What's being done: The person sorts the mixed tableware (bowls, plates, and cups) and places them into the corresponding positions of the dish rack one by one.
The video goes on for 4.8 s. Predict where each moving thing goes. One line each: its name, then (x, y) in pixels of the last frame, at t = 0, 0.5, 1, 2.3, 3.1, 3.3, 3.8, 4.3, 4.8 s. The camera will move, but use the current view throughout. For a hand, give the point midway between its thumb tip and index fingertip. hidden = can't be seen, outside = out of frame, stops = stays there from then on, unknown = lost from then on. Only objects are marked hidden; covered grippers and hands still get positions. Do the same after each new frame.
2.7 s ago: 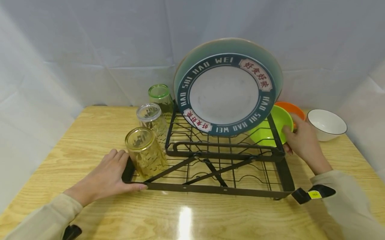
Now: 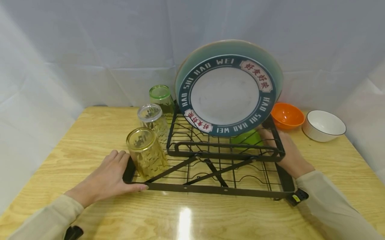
orange plastic bowl: (288, 117) (288, 117) (288, 117) (287, 118) (298, 123) (299, 126) (286, 131) (258, 143) (251, 146)
right hand: (251, 132) (253, 132) (263, 128) (278, 125) (292, 130) (295, 129) (293, 126) (266, 146) (257, 148)

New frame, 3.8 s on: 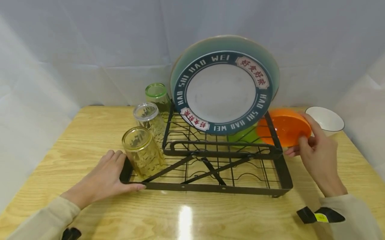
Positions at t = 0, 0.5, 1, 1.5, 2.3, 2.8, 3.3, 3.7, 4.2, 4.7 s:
orange plastic bowl: (284, 128) (256, 141) (248, 144) (249, 142) stops
right hand: (291, 124) (263, 144) (255, 146) (258, 148) (257, 148) (256, 139) (274, 132) (290, 128) (305, 128) (322, 123)

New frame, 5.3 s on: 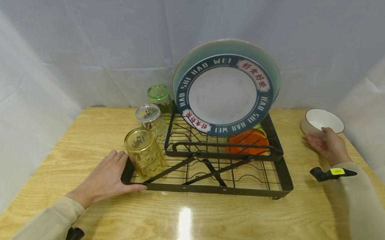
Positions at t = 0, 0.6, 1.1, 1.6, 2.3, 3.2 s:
white bowl with dark rim: (323, 124) (315, 124) (309, 131) (308, 134) (282, 143) (247, 151)
right hand: (307, 130) (311, 130) (307, 135) (307, 135) (293, 137) (249, 152)

